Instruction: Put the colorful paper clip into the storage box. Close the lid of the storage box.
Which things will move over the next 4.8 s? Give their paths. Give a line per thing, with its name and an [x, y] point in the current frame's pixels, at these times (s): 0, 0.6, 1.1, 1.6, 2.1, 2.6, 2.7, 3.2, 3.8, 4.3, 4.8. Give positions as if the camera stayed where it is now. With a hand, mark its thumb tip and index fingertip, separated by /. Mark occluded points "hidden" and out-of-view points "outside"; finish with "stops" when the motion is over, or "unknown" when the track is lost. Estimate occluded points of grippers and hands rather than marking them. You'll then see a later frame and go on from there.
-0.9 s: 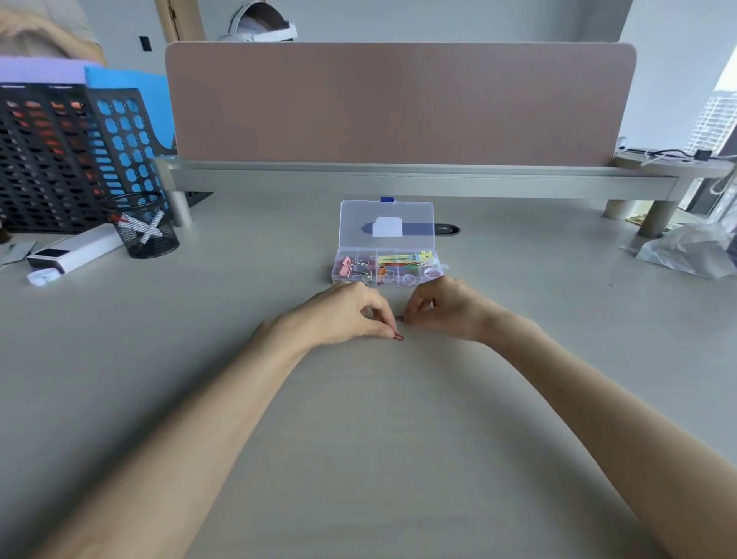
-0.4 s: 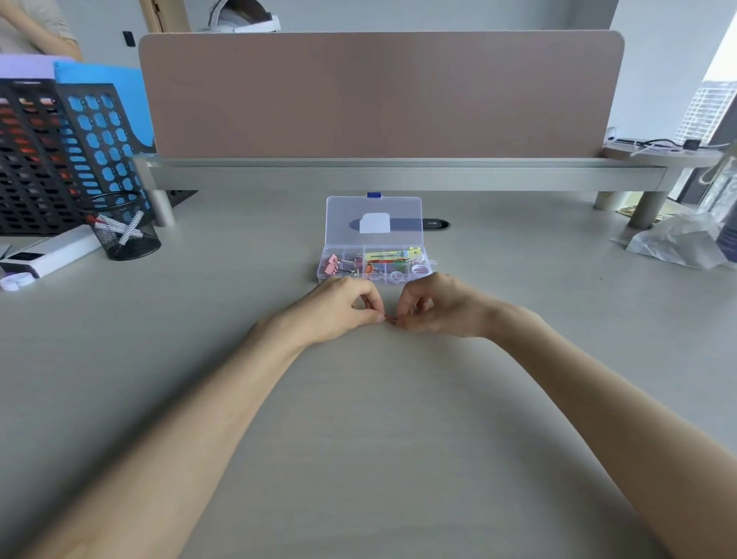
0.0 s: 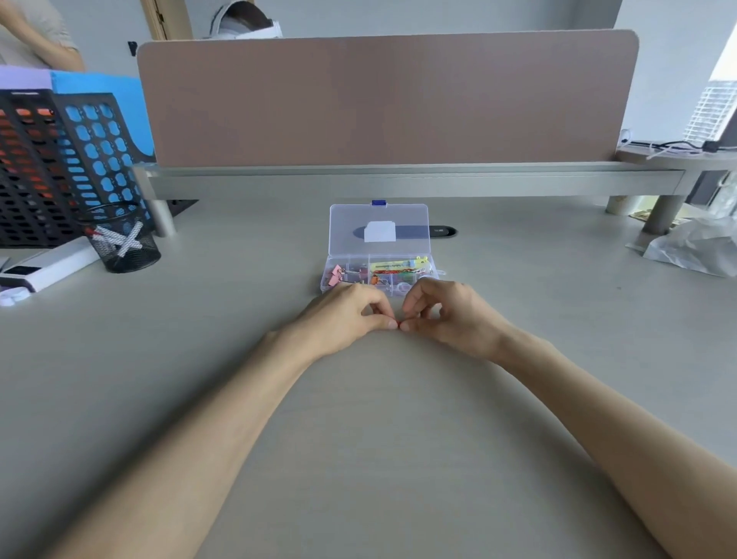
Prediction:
red paper clip: [398, 326] [407, 259] hidden hidden hidden hidden hidden hidden hidden hidden hidden
clear plastic storage box with hinged lid: [379, 258] [379, 258] [379, 258] [379, 258] [378, 263] [378, 282] stops
left hand: [396, 320]/[389, 323] [367, 248]/[370, 256] [342, 234]/[350, 239] [322, 234]/[318, 224] [322, 252]/[329, 239] [312, 244]/[334, 258] [322, 255]/[334, 263] [323, 263]/[341, 261] [322, 277]/[348, 268] [343, 282]/[361, 270] [378, 311]/[364, 271]
right hand: [404, 326]/[406, 316] [424, 259]/[412, 261] [422, 255]/[408, 253] [430, 238]/[429, 223] [449, 256]/[426, 237] [430, 274]/[416, 254] [416, 277]/[409, 261] [402, 276]/[395, 268] [406, 290]/[390, 284] [414, 287]/[402, 283] [388, 306]/[404, 286]

